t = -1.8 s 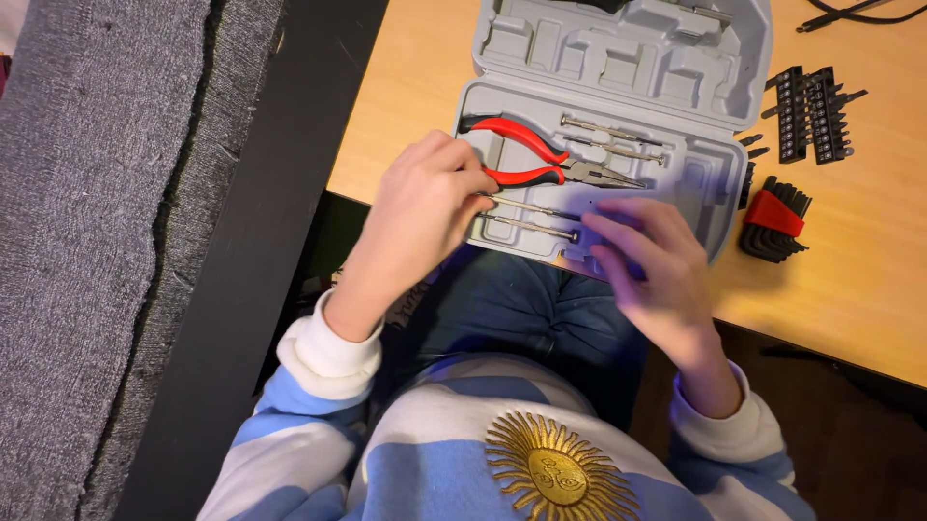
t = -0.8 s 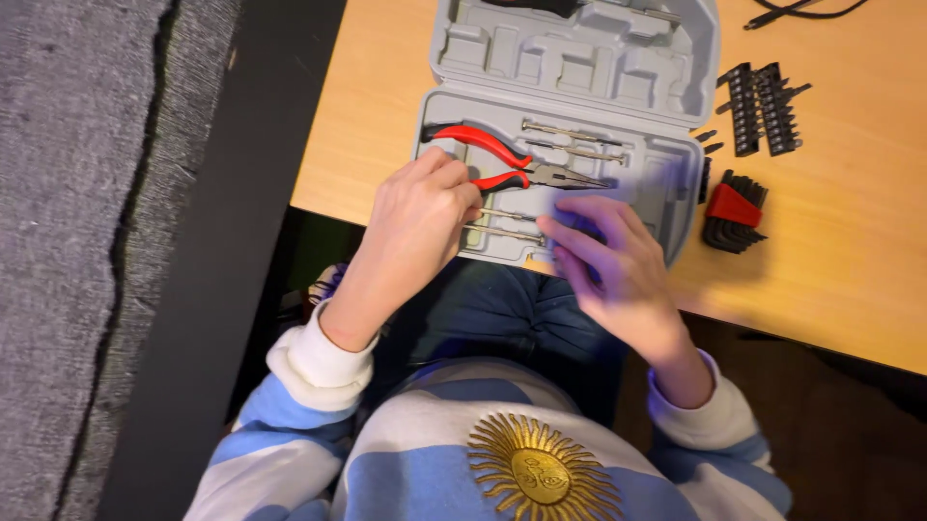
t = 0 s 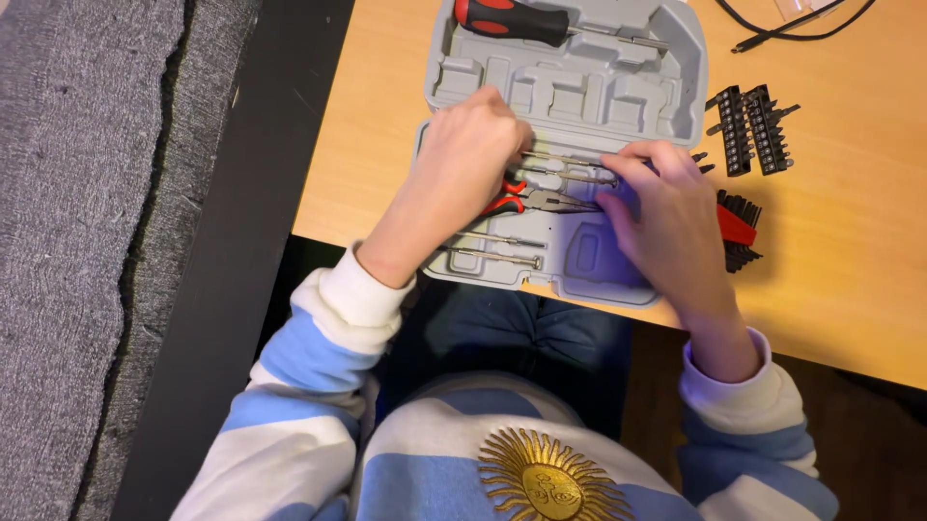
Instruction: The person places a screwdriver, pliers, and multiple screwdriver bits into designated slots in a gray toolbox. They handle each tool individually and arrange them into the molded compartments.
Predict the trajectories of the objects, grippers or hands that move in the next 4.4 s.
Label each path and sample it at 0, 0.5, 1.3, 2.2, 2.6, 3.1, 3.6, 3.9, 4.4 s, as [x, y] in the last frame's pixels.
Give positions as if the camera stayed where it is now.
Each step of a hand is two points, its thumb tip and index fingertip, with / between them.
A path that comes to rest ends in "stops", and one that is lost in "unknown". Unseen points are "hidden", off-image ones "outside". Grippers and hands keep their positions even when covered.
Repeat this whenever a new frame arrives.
left hand: [509, 152]/[510, 157] [509, 155]/[524, 151] [520, 153]/[521, 157] [501, 161]/[514, 150] [503, 160]/[516, 149] [465, 132]/[472, 117] [457, 192]/[440, 119] [450, 218]/[443, 137] [509, 241]/[506, 158]
right hand: [603, 199]/[602, 161] [587, 166]/[585, 159] [587, 149]/[597, 160] [597, 174]/[601, 172] [595, 172]/[599, 172] [772, 148]/[799, 139] [719, 220]/[730, 186] [752, 234]/[774, 189] [694, 239]/[708, 197]

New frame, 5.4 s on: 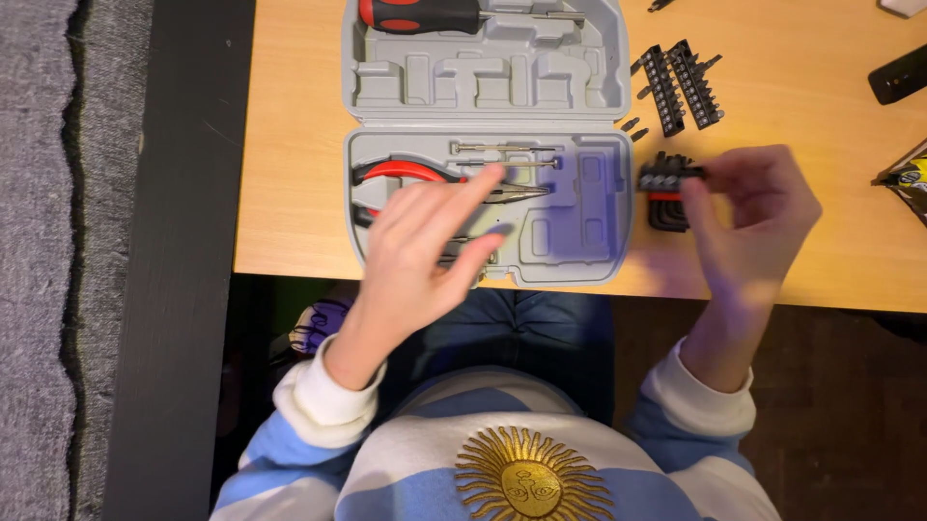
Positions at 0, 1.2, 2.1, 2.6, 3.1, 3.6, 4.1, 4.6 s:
short black bit holder with white labels: [669, 179] [531, 207] [535, 215] [539, 208] [546, 209] [541, 212] [542, 203] [537, 206]
left hand: [504, 237]/[497, 169] [529, 225]/[525, 178] [531, 221]/[535, 201] [529, 213]/[534, 186] [522, 212]/[527, 192] [523, 216]/[523, 203] [515, 204]/[523, 186] [514, 207]/[521, 189]
right hand: [690, 188]/[719, 167] [550, 221]/[574, 191] [544, 229]/[564, 202] [550, 220]/[571, 190] [553, 219]/[577, 190] [551, 221]/[574, 195] [553, 210]/[577, 181] [544, 215]/[567, 186]

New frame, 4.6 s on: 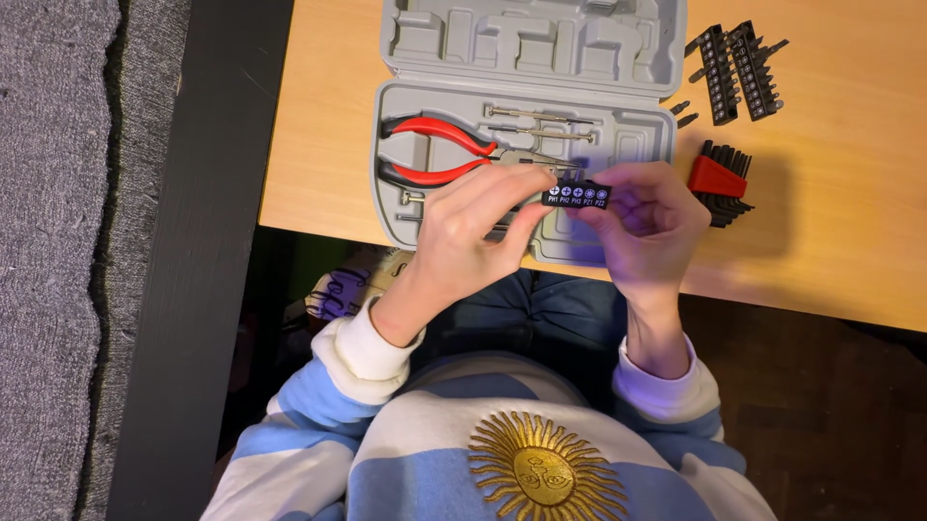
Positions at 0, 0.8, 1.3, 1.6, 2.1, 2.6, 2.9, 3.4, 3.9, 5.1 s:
short black bit holder with white labels: [577, 195] [555, 195] [550, 185] [553, 189] [555, 193] [549, 188] [546, 188] [532, 176] [526, 171] [525, 173]
dark metal screwdriver bit: [687, 120] [687, 120] [687, 120] [687, 120] [686, 127] [683, 128] [645, 140] [573, 166] [564, 169] [546, 168]
left hand: [548, 196]/[557, 177] [547, 207]/[545, 191] [544, 200]/[537, 196] [546, 204]/[540, 194] [547, 207]/[538, 198] [540, 200]/[536, 194] [540, 197]/[538, 187] [531, 177]/[538, 163] [537, 187]/[530, 150] [531, 181]/[516, 176]
right hand: [574, 207]/[600, 179] [559, 212]/[582, 185] [697, 150]/[712, 118] [688, 141]/[693, 113] [694, 139]/[695, 128] [672, 142]/[690, 125] [643, 144]/[654, 139] [578, 163]/[583, 149] [570, 167]/[572, 157] [556, 161]/[549, 155]

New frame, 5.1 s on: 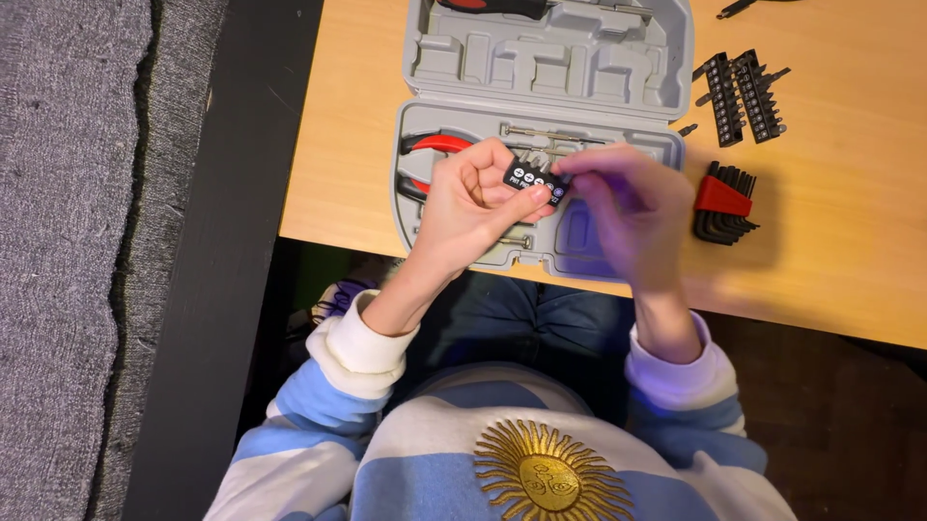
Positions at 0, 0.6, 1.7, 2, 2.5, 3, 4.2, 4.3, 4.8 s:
short black bit holder with white labels: [536, 182] [540, 198] [539, 206] [537, 206] [530, 195] [539, 195] [547, 175] [548, 175] [535, 181]
dark metal screwdriver bit: [562, 177] [567, 193] [561, 202] [559, 202] [550, 191] [557, 179] [561, 173] [562, 174] [550, 170]
left hand: [542, 191]/[527, 185] [560, 231]/[543, 195] [557, 236]/[541, 206] [553, 237]/[543, 201] [551, 225]/[543, 193] [557, 223]/[548, 192] [546, 194]/[538, 152] [546, 189]/[540, 150] [540, 197]/[536, 165]
right hand: [568, 171]/[561, 165] [564, 196]/[579, 197] [561, 216]/[578, 216] [560, 215]/[577, 217] [561, 198]/[566, 199] [568, 186]/[574, 182] [559, 184]/[575, 165] [561, 185]/[577, 166] [718, 135]/[727, 114]

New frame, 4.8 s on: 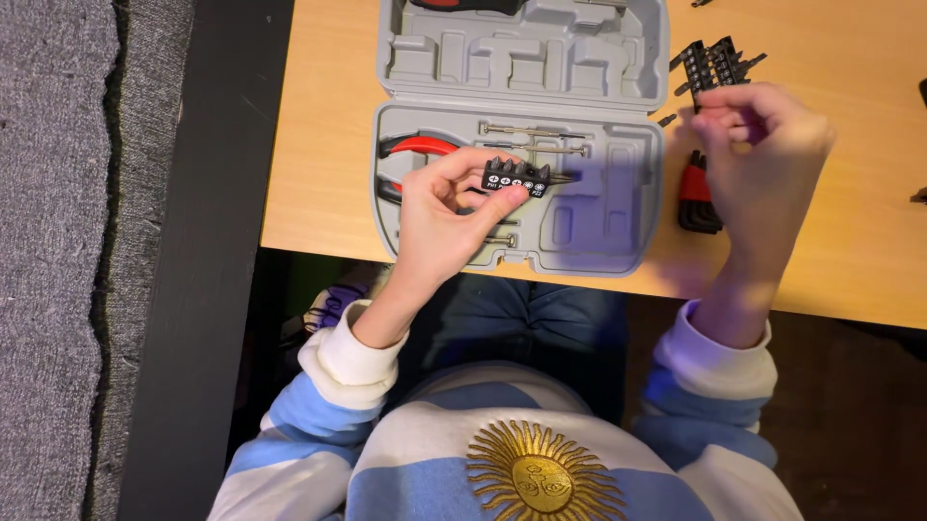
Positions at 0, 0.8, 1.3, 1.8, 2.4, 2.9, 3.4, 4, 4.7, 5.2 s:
short black bit holder with white labels: [516, 179] [527, 193] [524, 194] [522, 192] [512, 189] [524, 179] [528, 197] [528, 199] [519, 191] [524, 199]
dark metal screwdriver bit: [530, 168] [545, 181] hidden hidden hidden hidden hidden hidden hidden hidden
dark metal screwdriver bit: [666, 120] [621, 132] [549, 182] [542, 184] [533, 182] [547, 169] [547, 187] [545, 188] stops
left hand: [521, 196]/[516, 164] [530, 213]/[529, 183] [527, 211]/[527, 184] [526, 205]/[520, 189] [517, 196]/[511, 176] [538, 198]/[523, 157] [531, 217]/[522, 196] [533, 215]/[522, 200] [522, 209]/[511, 189] [529, 214]/[517, 207]
right hand: [698, 125]/[706, 104] [628, 140]/[632, 122] [568, 184]/[560, 170] [565, 187]/[552, 175] [537, 183]/[543, 173] [552, 164]/[553, 154] [537, 192]/[548, 184] [534, 205]/[552, 196] [539, 188]/[544, 174] [533, 198]/[542, 189]

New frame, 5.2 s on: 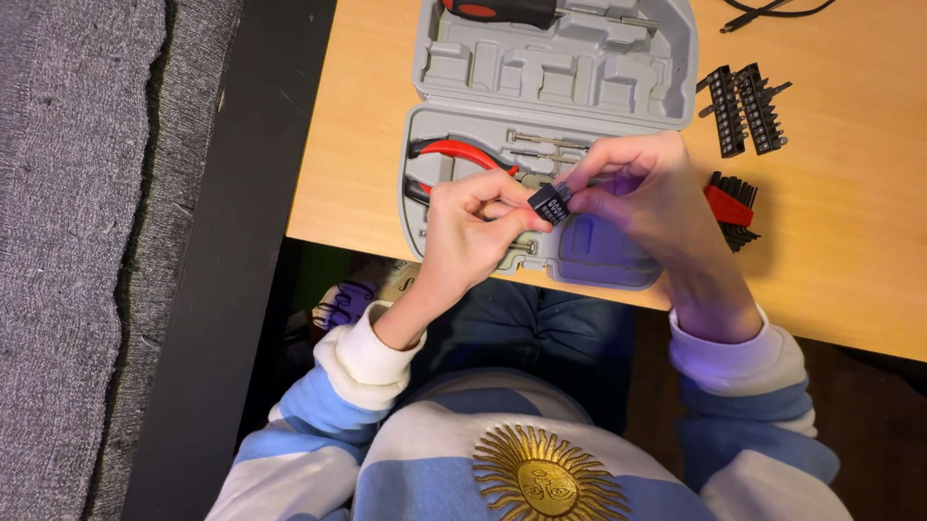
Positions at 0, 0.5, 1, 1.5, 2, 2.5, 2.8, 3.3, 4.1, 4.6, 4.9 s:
short black bit holder with white labels: [549, 204] [549, 164] [586, 144] [587, 147] [580, 155] [563, 211] [576, 235] [589, 269] [715, 187] [686, 181] [688, 180]
dark metal screwdriver bit: [566, 194] [576, 162] [616, 136] [618, 140] [610, 147] hidden hidden hidden hidden hidden hidden
left hand: [553, 219]/[542, 211] [541, 183]/[537, 161] [495, 159]/[500, 128] [419, 119]/[432, 95] [490, 165]/[496, 130] [547, 224]/[544, 219] [558, 249]/[554, 249] [570, 279]/[554, 275] [581, 264]/[584, 232] [593, 250]/[586, 233] [590, 248]/[584, 232]
right hand: [557, 204]/[568, 196] [552, 187]/[572, 138] [602, 162]/[627, 122] [602, 166]/[626, 131] [592, 176]/[616, 137] [563, 236]/[599, 205] [579, 239]/[595, 231] [586, 277]/[600, 267] [704, 212]/[736, 196] [681, 209]/[686, 194] [699, 204]/[701, 189]

